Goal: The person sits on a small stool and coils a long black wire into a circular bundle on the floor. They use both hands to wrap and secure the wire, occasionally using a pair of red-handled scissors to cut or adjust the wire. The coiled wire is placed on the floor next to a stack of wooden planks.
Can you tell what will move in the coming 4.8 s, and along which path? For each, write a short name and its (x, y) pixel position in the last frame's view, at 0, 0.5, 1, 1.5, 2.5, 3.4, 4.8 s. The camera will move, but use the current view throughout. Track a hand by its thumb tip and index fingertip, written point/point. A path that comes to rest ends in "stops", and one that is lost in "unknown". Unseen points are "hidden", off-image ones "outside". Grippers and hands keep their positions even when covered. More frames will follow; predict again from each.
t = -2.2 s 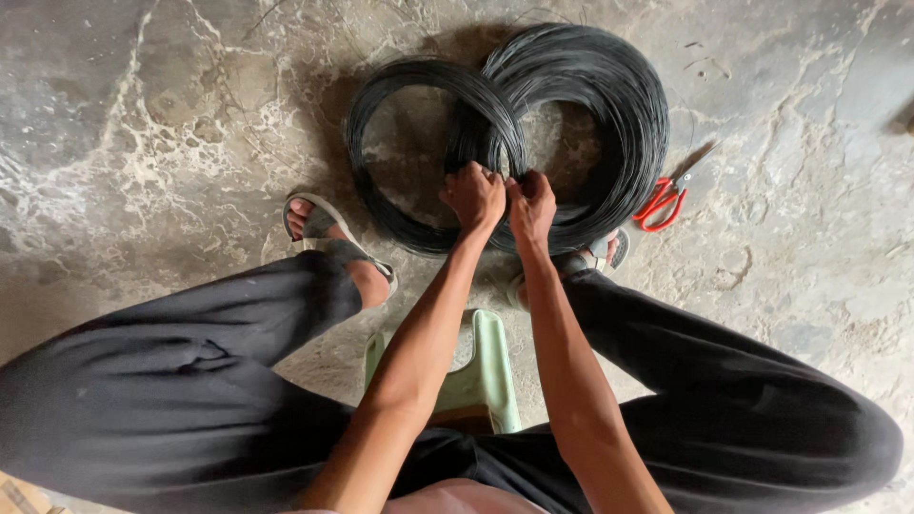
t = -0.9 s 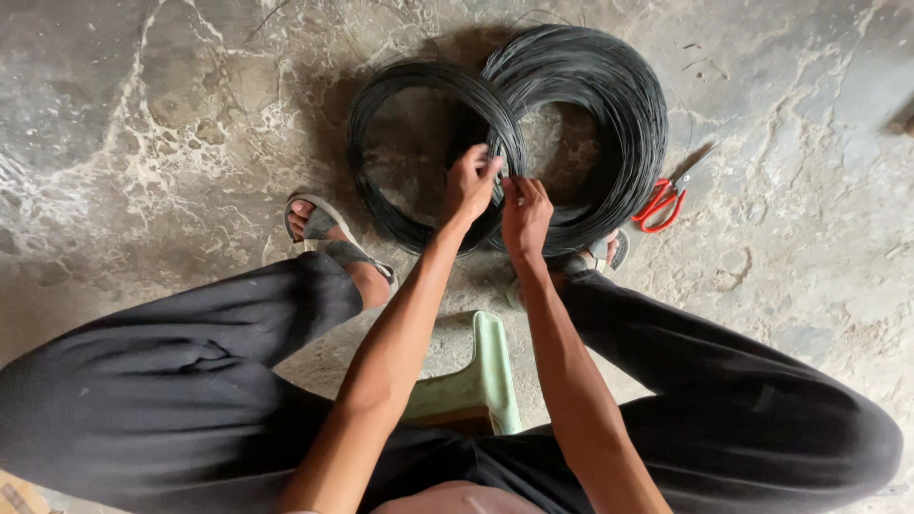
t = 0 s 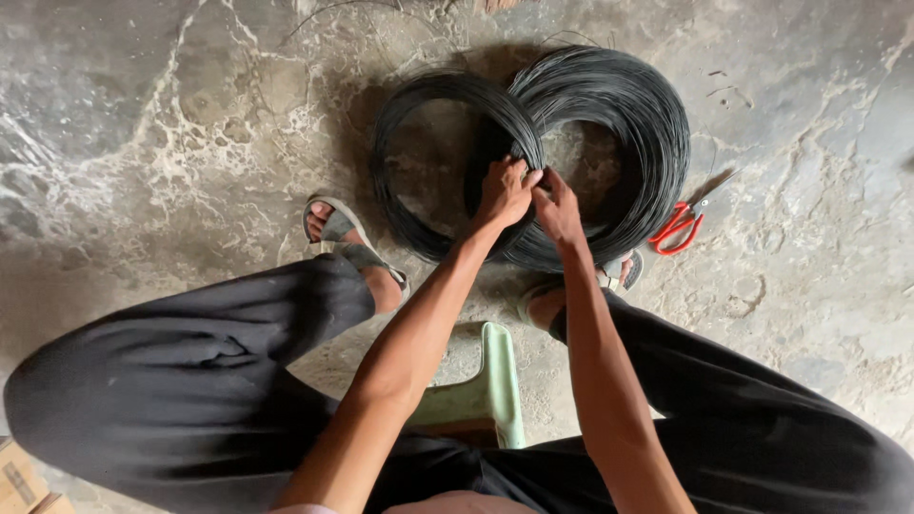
thin tied coil of black wire: (458, 167) (443, 187) (457, 223) (528, 262) (698, 398) outside outside
left hand: (541, 171)/(527, 175) (400, 192)/(357, 179) (412, 205)/(382, 203) (408, 214)/(414, 161) (520, 323)/(458, 242) outside/(895, 9) (628, 148)/(636, 112)
right hand: (531, 189)/(533, 173) (505, 184)/(503, 194) (537, 225)/(529, 236) (649, 271)/(632, 286) (856, 304)/(865, 303) outside (798, 189)/(819, 147)

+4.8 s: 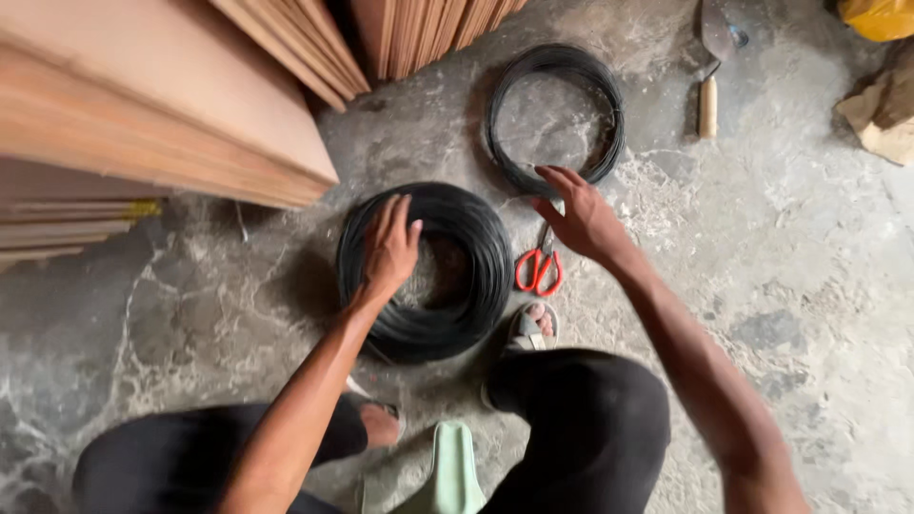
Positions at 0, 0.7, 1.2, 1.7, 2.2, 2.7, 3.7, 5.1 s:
loose bundle of black wire loops: hidden hidden hidden hidden hidden (452, 223) (383, 312) (416, 272)
left hand: (417, 223)/(409, 196) (363, 257)/(359, 244) (398, 233)/(374, 211) (388, 222)/(373, 205) (446, 244)/(427, 210) (526, 230)/(526, 232) (438, 279)/(451, 289) (477, 253)/(478, 255)
right hand: (535, 207)/(533, 171) (487, 256)/(501, 241) (497, 227)/(521, 193) (517, 221)/(529, 219) (517, 227)/(527, 233) (491, 282)/(500, 265) (477, 312)/(479, 303) (514, 242)/(532, 239)

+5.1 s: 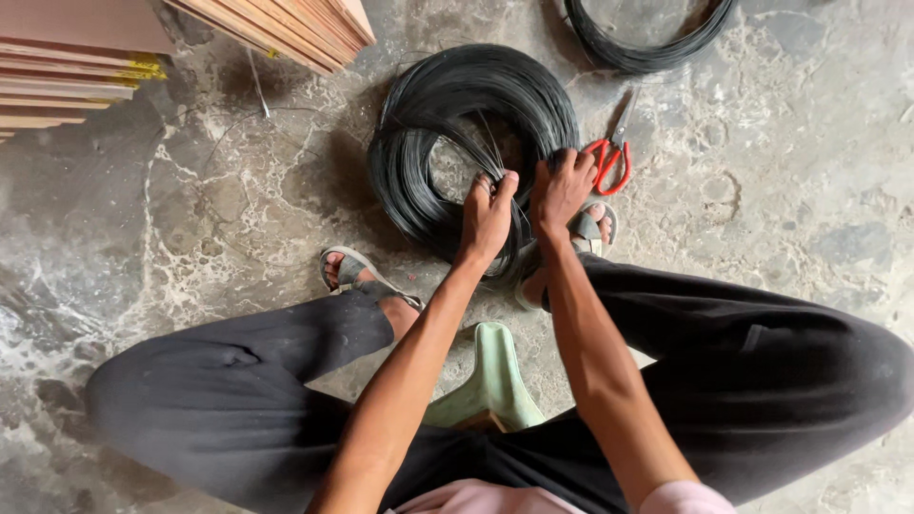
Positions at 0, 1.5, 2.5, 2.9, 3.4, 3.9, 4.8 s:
loose bundle of black wire loops: (446, 197) (423, 206) (455, 173) (455, 178) (438, 205) (401, 242) (412, 216)
left hand: (511, 172)/(510, 175) (491, 180)/(452, 174) (533, 157)/(524, 175) (526, 165)/(510, 169) (521, 185)/(501, 198) (460, 217)/(460, 241) (470, 202)/(483, 211)
right hand: (541, 166)/(561, 161) (482, 223)/(474, 206) (551, 162)/(563, 157) (536, 176)/(562, 152) (481, 235)/(494, 190) (533, 198)/(580, 180) (555, 180)/(551, 178)

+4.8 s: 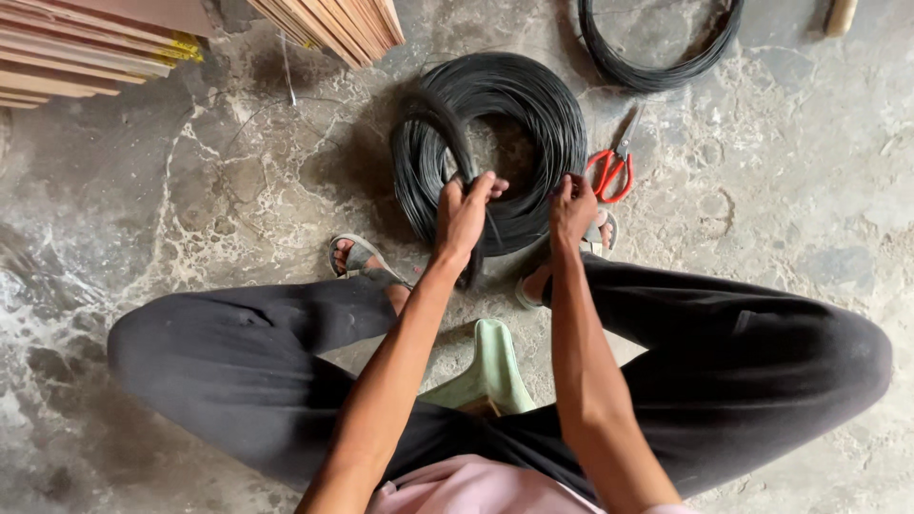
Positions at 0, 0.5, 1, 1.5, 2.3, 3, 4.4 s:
loose bundle of black wire loops: (437, 186) (448, 187) (394, 224) (362, 247) (311, 214) (315, 226) (264, 225)
left hand: (492, 176)/(503, 187) (502, 150)/(509, 163) (424, 220)/(429, 217) (390, 224)/(395, 236) (285, 195)/(306, 210) (284, 198)/(308, 253) (223, 210)/(245, 228)
right hand: (565, 177)/(561, 175) (501, 213)/(487, 204) (431, 271)/(415, 269) (513, 253)/(520, 235) (417, 269)/(418, 267) (428, 275)/(428, 257) (609, 150)/(605, 155)

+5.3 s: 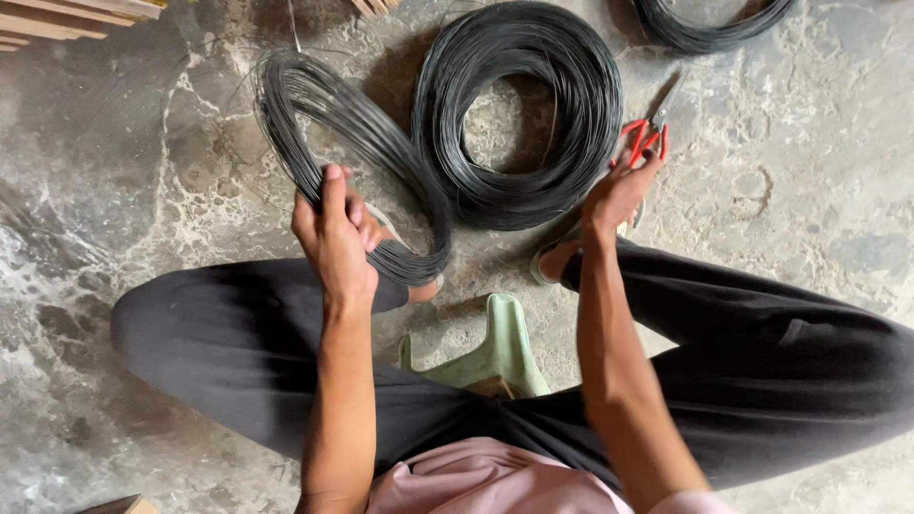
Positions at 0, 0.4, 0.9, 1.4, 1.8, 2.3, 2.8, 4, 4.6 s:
loose bundle of black wire loops: (354, 167) (348, 179) (375, 170) (412, 163) (412, 157) (432, 153) (439, 157) (352, 155) (415, 153)
left hand: (333, 168)/(352, 174) (339, 170)/(353, 175) (365, 169)/(378, 171) (424, 153)/(431, 165) (433, 145)/(437, 152) (477, 150)/(476, 154) (497, 136)/(483, 141) (346, 162)/(340, 165) (447, 155)/(437, 167)
right hand: (628, 137)/(648, 136) (623, 168)/(624, 146) (568, 146)/(608, 128) (597, 135)/(601, 139) (596, 141)/(602, 130) (539, 143)/(536, 157) (477, 194)/(492, 177) (677, 105)/(669, 130) (627, 87)/(650, 72)

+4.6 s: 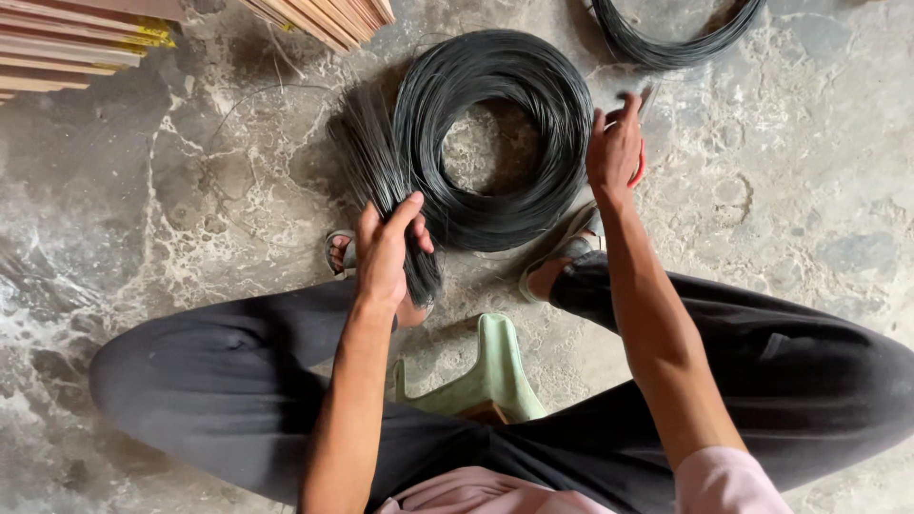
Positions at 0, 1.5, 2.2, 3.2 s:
loose bundle of black wire loops: (388, 194) (431, 169) (473, 162) (471, 165)
left hand: (420, 194)/(412, 206) (490, 161)/(494, 182) (556, 154)/(543, 163) (554, 165)/(543, 162)
right hand: (599, 113)/(620, 97) (593, 129)/(620, 111) (572, 164)/(592, 164) (570, 170)/(584, 147)

